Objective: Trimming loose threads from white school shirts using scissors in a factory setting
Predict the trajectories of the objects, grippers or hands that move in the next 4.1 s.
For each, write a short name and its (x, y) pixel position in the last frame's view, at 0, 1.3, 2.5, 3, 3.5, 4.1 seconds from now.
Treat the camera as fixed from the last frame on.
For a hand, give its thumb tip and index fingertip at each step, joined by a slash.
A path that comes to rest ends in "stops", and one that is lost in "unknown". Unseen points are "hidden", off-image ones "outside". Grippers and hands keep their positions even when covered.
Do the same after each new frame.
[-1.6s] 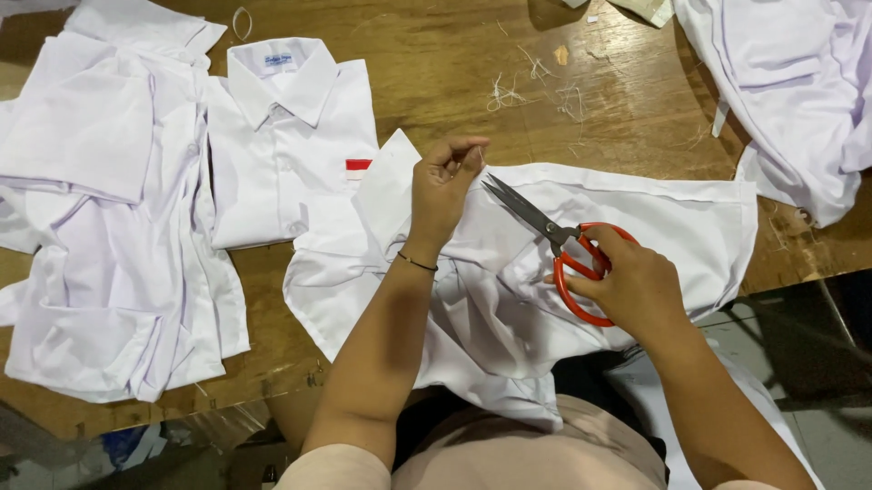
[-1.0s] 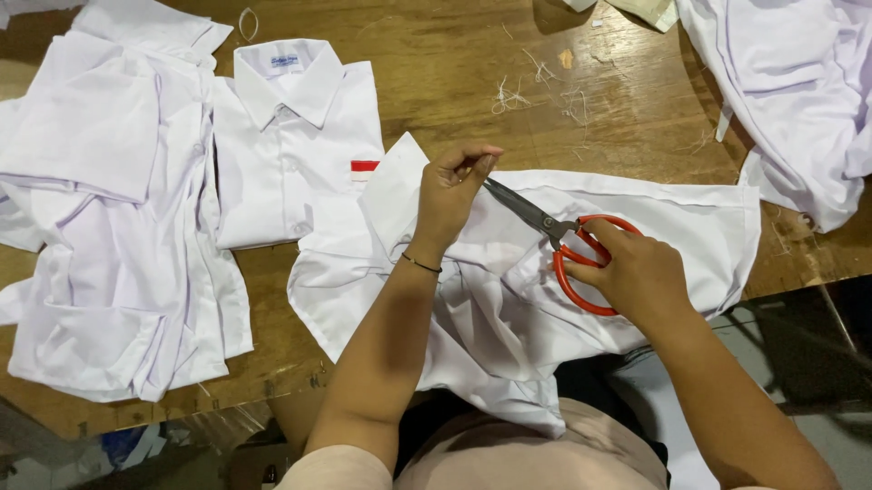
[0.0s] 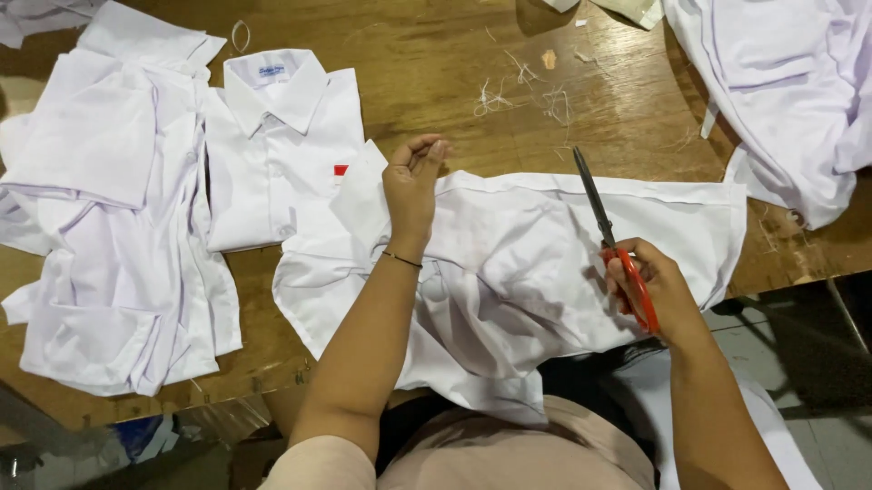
red-handled scissors: (609, 244) (673, 242) (663, 232) (671, 236) (674, 240) (695, 237)
unfolded white school shirt: (493, 272) (515, 284) (506, 287) (500, 278) (507, 284) (511, 284)
left hand: (439, 143)/(438, 136) (536, 192)/(534, 192) (544, 189)/(559, 171) (600, 190)/(600, 192) (605, 175)/(606, 177) (620, 197)/(618, 194)
right hand: (610, 263)/(605, 258) (702, 257)/(652, 286) (691, 247)/(632, 250) (697, 250)/(634, 253) (696, 255)/(637, 255) (705, 260)/(658, 251)

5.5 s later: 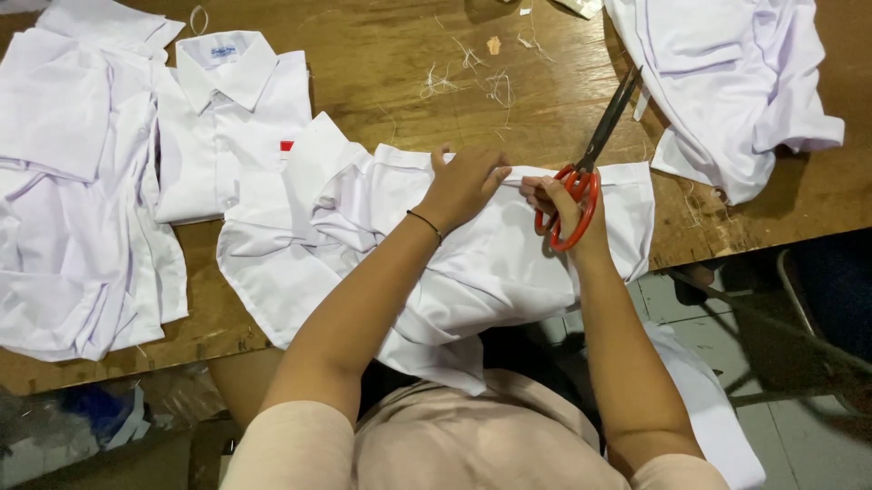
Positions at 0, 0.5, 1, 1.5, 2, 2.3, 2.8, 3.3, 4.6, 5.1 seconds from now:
red-handled scissors: (586, 163) (667, 178) (676, 183) (663, 200) (623, 176) (584, 158) (592, 195) (604, 229) (610, 229) (610, 234)
unfolded white school shirt: (436, 248) (436, 248) (436, 251) (428, 248) (421, 247) stops
left hand: (509, 169)/(506, 165) (491, 181)/(510, 163) (552, 184)/(561, 182) (527, 172)/(523, 177) (532, 176)/(525, 178) (530, 173)/(523, 179) (518, 166)/(514, 172) (516, 166)/(513, 169) (512, 159)/(517, 157) (524, 187)/(527, 189)
right hand: (546, 176)/(560, 177) (616, 181)/(624, 186) (615, 196)/(628, 198) (627, 224)/(653, 217) (576, 184)/(592, 172) (543, 173)/(563, 174) (570, 213)/(604, 202) (585, 252)/(629, 235) (597, 254)/(636, 240) (589, 259)/(632, 244)

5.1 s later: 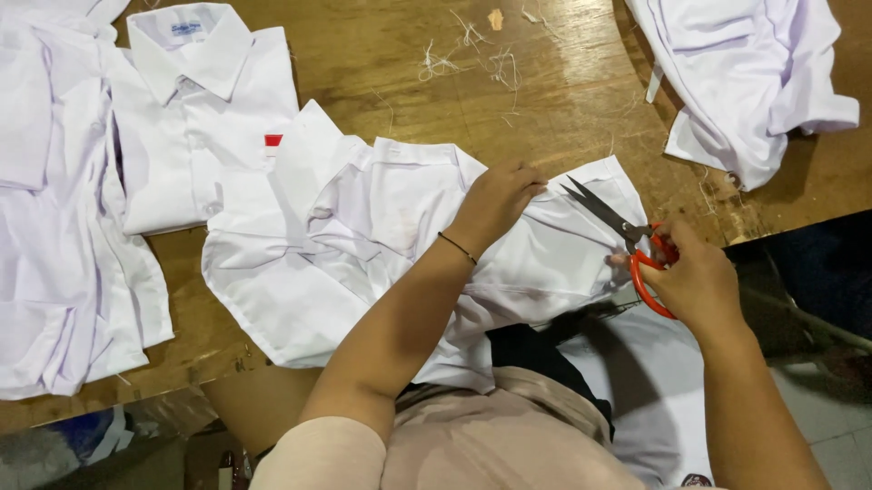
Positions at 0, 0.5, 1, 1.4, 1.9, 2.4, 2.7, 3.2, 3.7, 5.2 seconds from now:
red-handled scissors: (635, 235) (623, 235) (617, 233) (616, 234) (616, 233) (627, 229) (670, 232) (684, 239) (686, 247) (634, 229)
unfolded white school shirt: (422, 250) (419, 250) (416, 250) (417, 250) (416, 252) (418, 252) (420, 250) (420, 250) (435, 252) (443, 248)
left hand: (540, 185)/(543, 186) (540, 190)/(538, 194) (531, 179)/(527, 189) (533, 179)/(526, 187) (526, 183)/(527, 190) (526, 167)/(524, 173) (518, 146)/(515, 165) (581, 171)/(581, 156) (596, 164)/(586, 173) (587, 134)/(584, 134)
right hand: (613, 262)/(657, 245) (616, 263)/(652, 242) (610, 262)/(649, 240) (622, 263)/(648, 238) (629, 261)/(650, 241) (631, 260)/(661, 239) (645, 255)/(692, 248) (657, 260)/(696, 257) (663, 268)/(702, 273) (612, 254)/(665, 257)

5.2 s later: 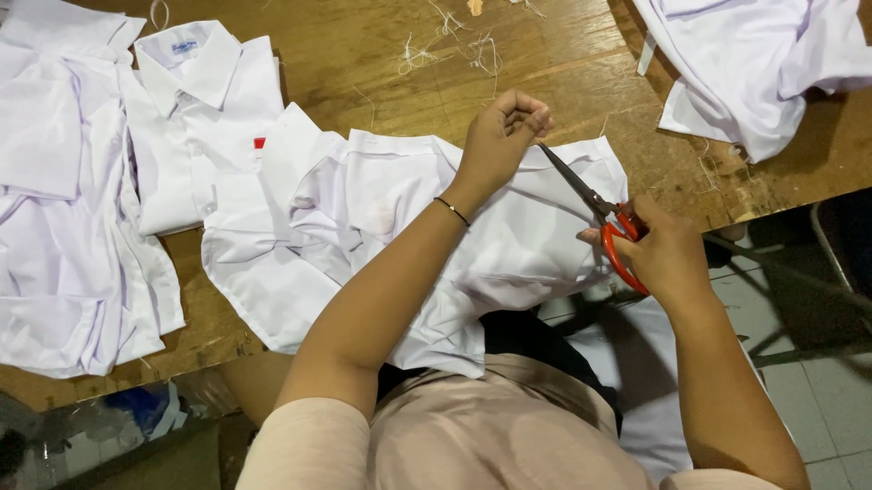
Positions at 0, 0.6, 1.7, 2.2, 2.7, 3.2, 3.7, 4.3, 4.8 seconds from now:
red-handled scissors: (604, 211) (610, 177) (495, 84) stops
unfolded white school shirt: (416, 238) (413, 244) (406, 265) (413, 260) (425, 252) (423, 248) (426, 247) (390, 261) (395, 251)
left hand: (546, 115)/(544, 116) (458, 95)/(455, 86) (303, 284)/(310, 269) (281, 292)/(299, 274) (286, 290)/(302, 273) (306, 278)/(320, 262) (396, 254)/(415, 249) (489, 212)/(480, 168) (462, 189)/(452, 191)
right hand: (584, 238)/(640, 238) (596, 203)/(637, 203) (508, 107)/(518, 78) (499, 165)/(478, 164) (524, 167)/(511, 162) (665, 145)/(664, 117) (651, 147)/(657, 139) (495, 215)/(499, 185) (489, 197)/(491, 176)

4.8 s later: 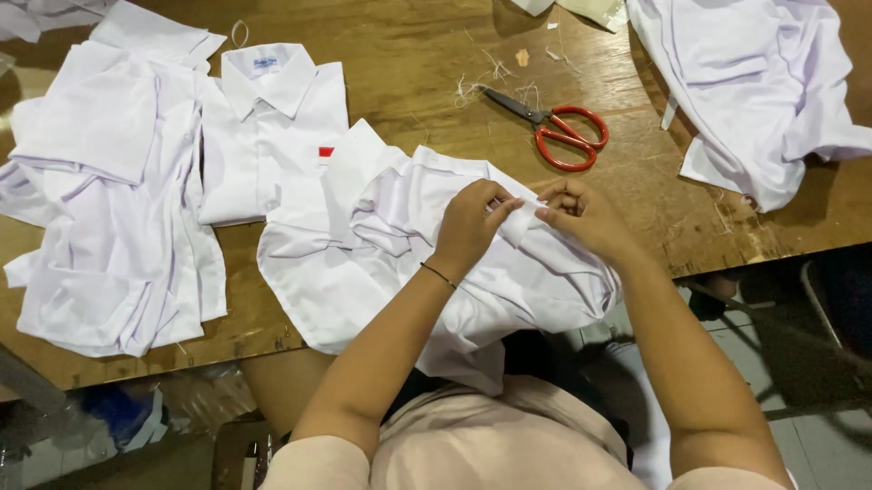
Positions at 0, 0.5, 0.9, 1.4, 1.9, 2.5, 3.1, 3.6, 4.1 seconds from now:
red-handled scissors: (538, 118) (538, 118) (541, 122) (648, 135) (629, 287) (638, 203) (642, 252) (586, 312) (586, 308)
left hand: (521, 201)/(510, 203) (543, 220)/(529, 221) (550, 213)/(550, 212) (550, 207)/(551, 213) (570, 201)/(567, 209) (566, 219)/(560, 223) (553, 218)/(549, 223) stops
right hand: (539, 212)/(542, 195) (568, 157)/(580, 135) (566, 150)/(576, 140) (639, 189)/(634, 186) (597, 336)/(607, 327) (578, 226)/(609, 224) (602, 278)/(618, 271) (592, 334)/(577, 345) (593, 327)/(571, 337)

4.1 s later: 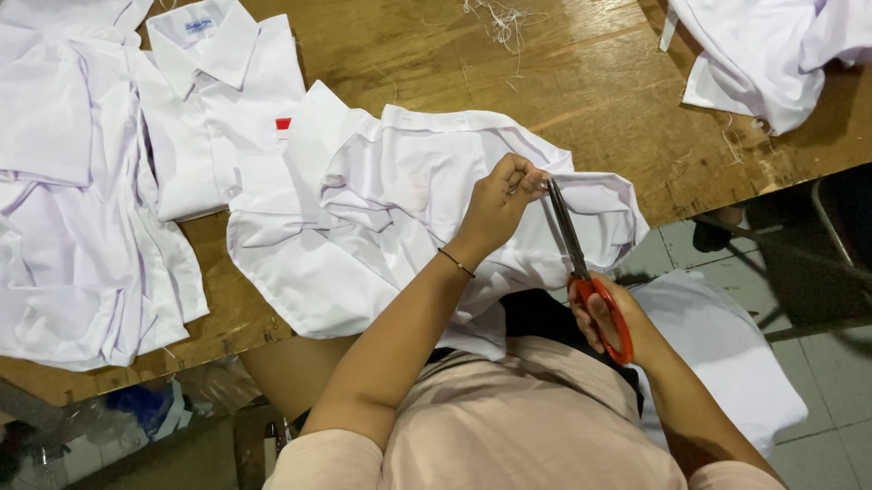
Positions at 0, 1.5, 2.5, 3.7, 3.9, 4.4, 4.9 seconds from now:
red-handled scissors: (580, 272) (574, 269) (581, 263) (556, 258) (558, 258) (623, 243) (624, 180)
right hand: (589, 291)/(568, 300) (587, 290)/(561, 296) (600, 287)/(563, 285) (576, 270)/(538, 283) (576, 274)/(540, 288) (598, 266)/(587, 260) (569, 193)/(600, 179)

